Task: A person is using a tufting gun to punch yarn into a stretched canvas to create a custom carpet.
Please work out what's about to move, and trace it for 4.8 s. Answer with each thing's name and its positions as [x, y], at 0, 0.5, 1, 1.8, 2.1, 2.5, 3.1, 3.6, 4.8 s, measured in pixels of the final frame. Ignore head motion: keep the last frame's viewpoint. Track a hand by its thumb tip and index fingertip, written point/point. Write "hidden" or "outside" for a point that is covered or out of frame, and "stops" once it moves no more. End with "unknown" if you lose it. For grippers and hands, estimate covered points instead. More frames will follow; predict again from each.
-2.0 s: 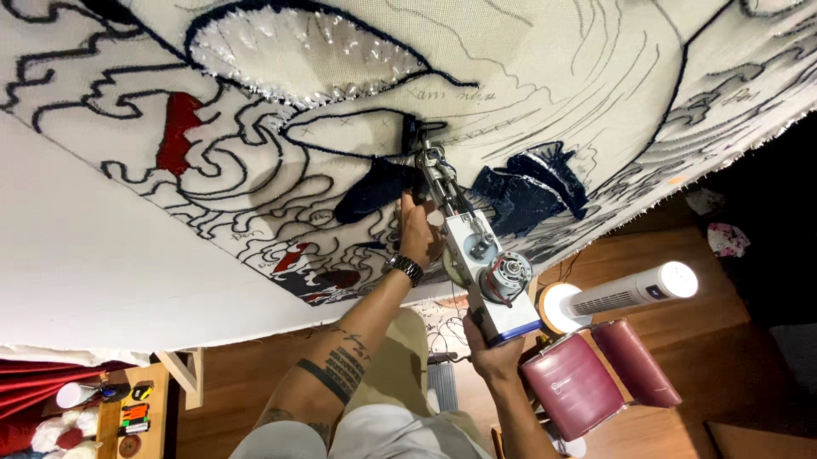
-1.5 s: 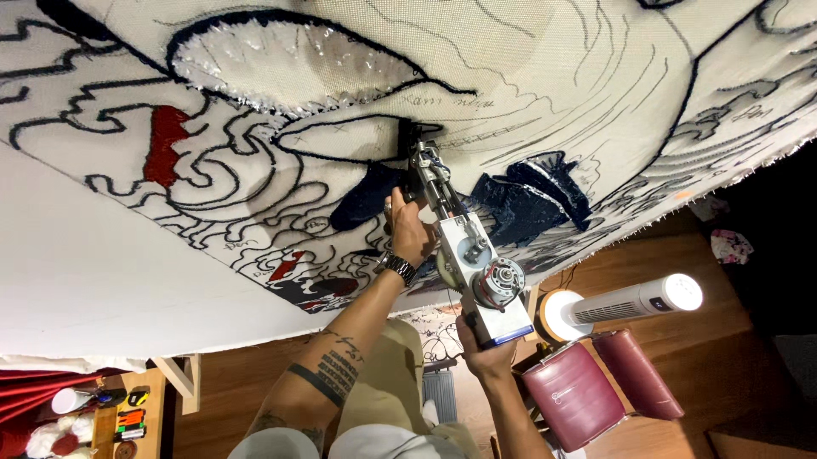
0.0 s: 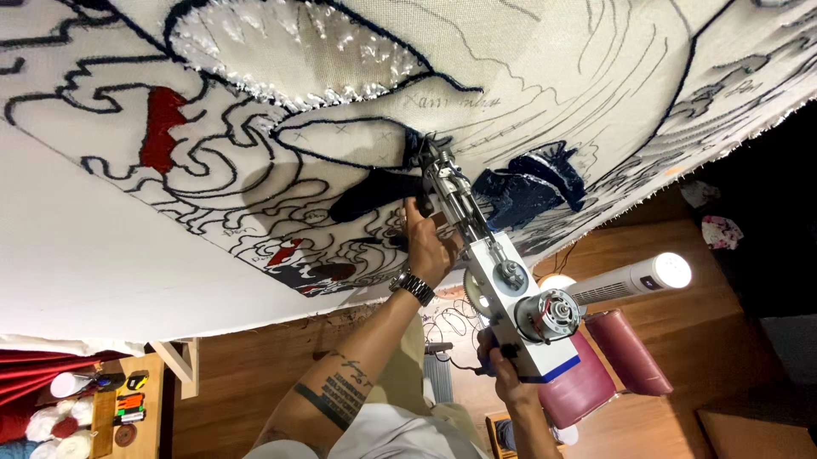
white and blue tufting gun: [499, 264] [515, 289] [503, 269] [500, 247] [497, 228] [481, 232] [487, 229] [515, 244] [540, 299]
left hand: [420, 228]/[415, 204] [439, 246]/[426, 219] [462, 241]/[454, 244] [458, 216]/[453, 220] [462, 202]/[448, 200] [448, 202]/[431, 195] [455, 197]/[433, 188] [443, 223]/[459, 218] [494, 266]/[488, 268]
right hand: [494, 349]/[484, 337] [505, 374]/[501, 352] [497, 357]/[496, 323] [493, 326]/[497, 309] [496, 307]/[487, 282] [467, 306]/[475, 297] [478, 301]/[478, 305] [512, 323]/[521, 306] [543, 390]/[543, 365]

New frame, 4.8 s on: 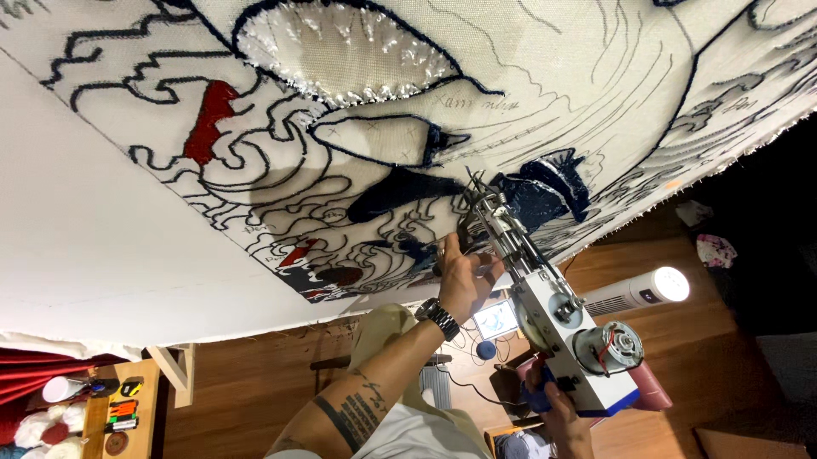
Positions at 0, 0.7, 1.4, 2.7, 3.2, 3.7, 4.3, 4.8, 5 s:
white and blue tufting gun: [546, 296] [529, 266] [520, 255] [489, 230] [495, 222] [514, 240] [564, 287] [548, 284] [539, 271]
left hand: [502, 264]/[496, 266] [488, 244]/[482, 238] [481, 236]/[474, 233] [464, 202]/[451, 200] [463, 194]/[450, 188] [465, 213]/[463, 216] [509, 253]/[507, 245] [500, 259]/[492, 256] [493, 251]/[485, 254]
right hand: [549, 383]/[549, 361] [531, 347]/[527, 323] [522, 331]/[516, 305] [478, 297]/[484, 295] [480, 296]/[478, 307] [507, 310]/[507, 304] [554, 372]/[543, 359] [543, 362]/[540, 340] [536, 351]/[530, 325]

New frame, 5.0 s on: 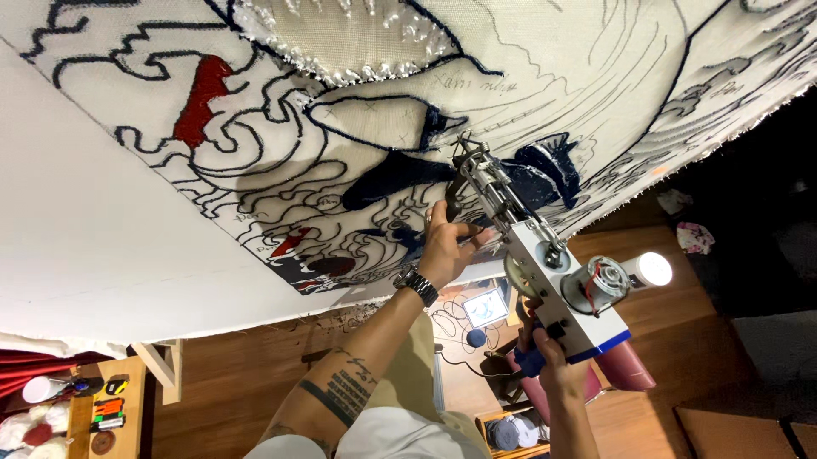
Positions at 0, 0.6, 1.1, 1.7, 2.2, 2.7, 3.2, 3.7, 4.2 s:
white and blue tufting gun: [539, 252] [523, 236] [514, 228] [497, 255] [497, 245] [497, 240] [491, 222] [499, 211] [495, 213]
left hand: [493, 233]/[484, 238] [484, 228]/[473, 230] [482, 212]/[465, 215] [453, 231]/[451, 228] [466, 243]/[459, 213] [464, 237]/[468, 217] [457, 217]/[459, 207] [468, 192]/[454, 183] [468, 192]/[450, 174]
right hand: [538, 330]/[531, 305] [526, 312]/[528, 297] [514, 306]/[519, 302] [500, 329]/[505, 339] [496, 324]/[505, 322] [498, 321]/[516, 311] [482, 293]/[490, 296] [498, 278]/[507, 275] [487, 283]/[490, 285]

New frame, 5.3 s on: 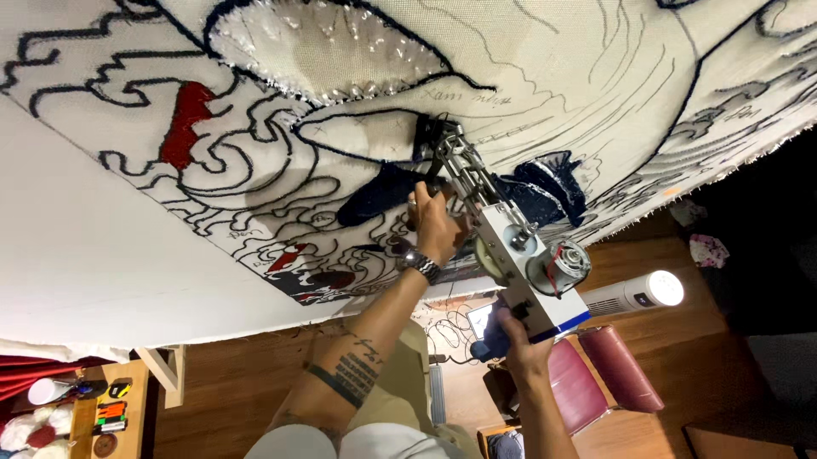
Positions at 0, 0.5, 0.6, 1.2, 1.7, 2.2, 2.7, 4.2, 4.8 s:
white and blue tufting gun: [511, 232] [529, 266] [537, 277] [525, 269] [516, 259] [486, 238] [511, 221] [512, 220] [532, 254]
left hand: [473, 212]/[457, 198] [463, 228]/[443, 204] [453, 230]/[452, 210] [478, 239]/[474, 244] [477, 235]/[474, 236] [459, 207]/[458, 200] [462, 210]/[457, 189] [465, 206]/[447, 191] [453, 221]/[446, 219]
right hand: [494, 313]/[497, 312] [523, 351]/[530, 333] [523, 359]/[523, 342] [521, 353]/[522, 335] [514, 348]/[535, 327] [482, 324]/[502, 332] [507, 290]/[510, 293] [495, 300]/[494, 306] [530, 339]/[527, 321]

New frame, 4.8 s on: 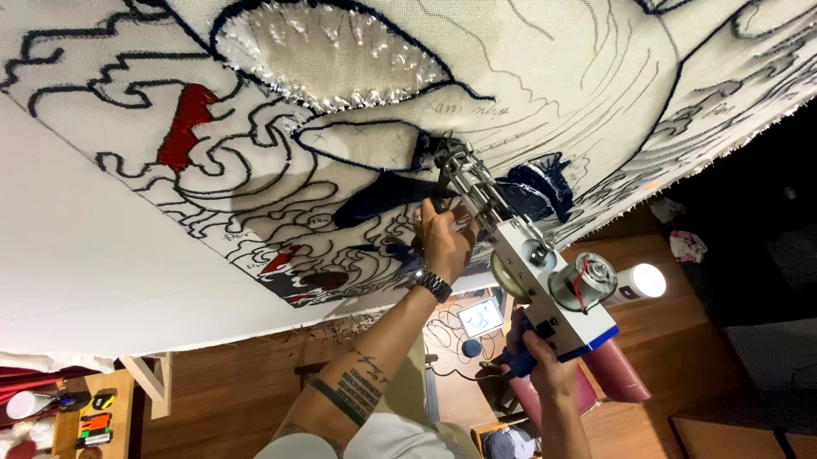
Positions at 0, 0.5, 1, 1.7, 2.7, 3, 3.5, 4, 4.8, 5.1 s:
white and blue tufting gun: [525, 251] [555, 276] [541, 268] [520, 251] [493, 221] [490, 221] [499, 218] [509, 226] [556, 274] [568, 284]
left hand: [447, 220]/[441, 219] [476, 228]/[485, 238] [487, 236]/[477, 242] [476, 229]/[465, 224] [461, 204]/[445, 188] [461, 203]/[439, 182] [465, 198]/[440, 177] [466, 208]/[455, 198] [491, 236]/[487, 246] [489, 247]/[501, 243]
right hand: [525, 333]/[521, 315] [554, 366]/[542, 338] [541, 355]/[533, 335] [523, 335]/[526, 313] [490, 293]/[491, 294] [482, 300]/[485, 307] [490, 296]/[490, 309] [500, 304]/[500, 300] [554, 361]/[541, 336] [563, 372]/[551, 341]

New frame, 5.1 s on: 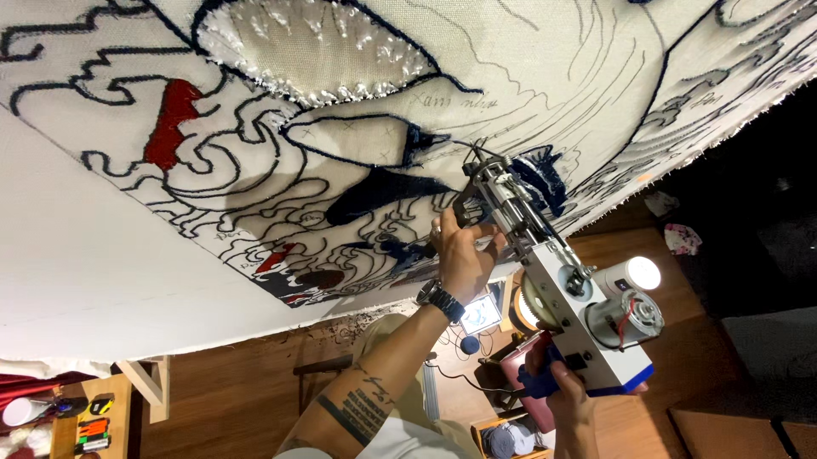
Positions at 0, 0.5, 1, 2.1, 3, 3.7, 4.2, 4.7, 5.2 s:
white and blue tufting gun: [558, 275] [555, 276] [527, 261] [471, 225] [499, 220] [494, 211] [502, 216] [520, 238] [554, 270]
left hand: [479, 241]/[492, 236] [494, 240]/[489, 246] [481, 239]/[467, 233] [447, 212]/[445, 198] [448, 203]/[431, 179] [449, 195]/[428, 168] [461, 200]/[443, 180] [463, 208]/[452, 222] [494, 230]/[488, 231]
right hand: [554, 363]/[542, 333] [555, 365]/[541, 332] [532, 345]/[526, 320] [480, 314]/[497, 303] [486, 285]/[492, 281] [488, 287]/[486, 295] [494, 294]/[499, 295] [527, 314]/[518, 291] [557, 359]/[536, 328]

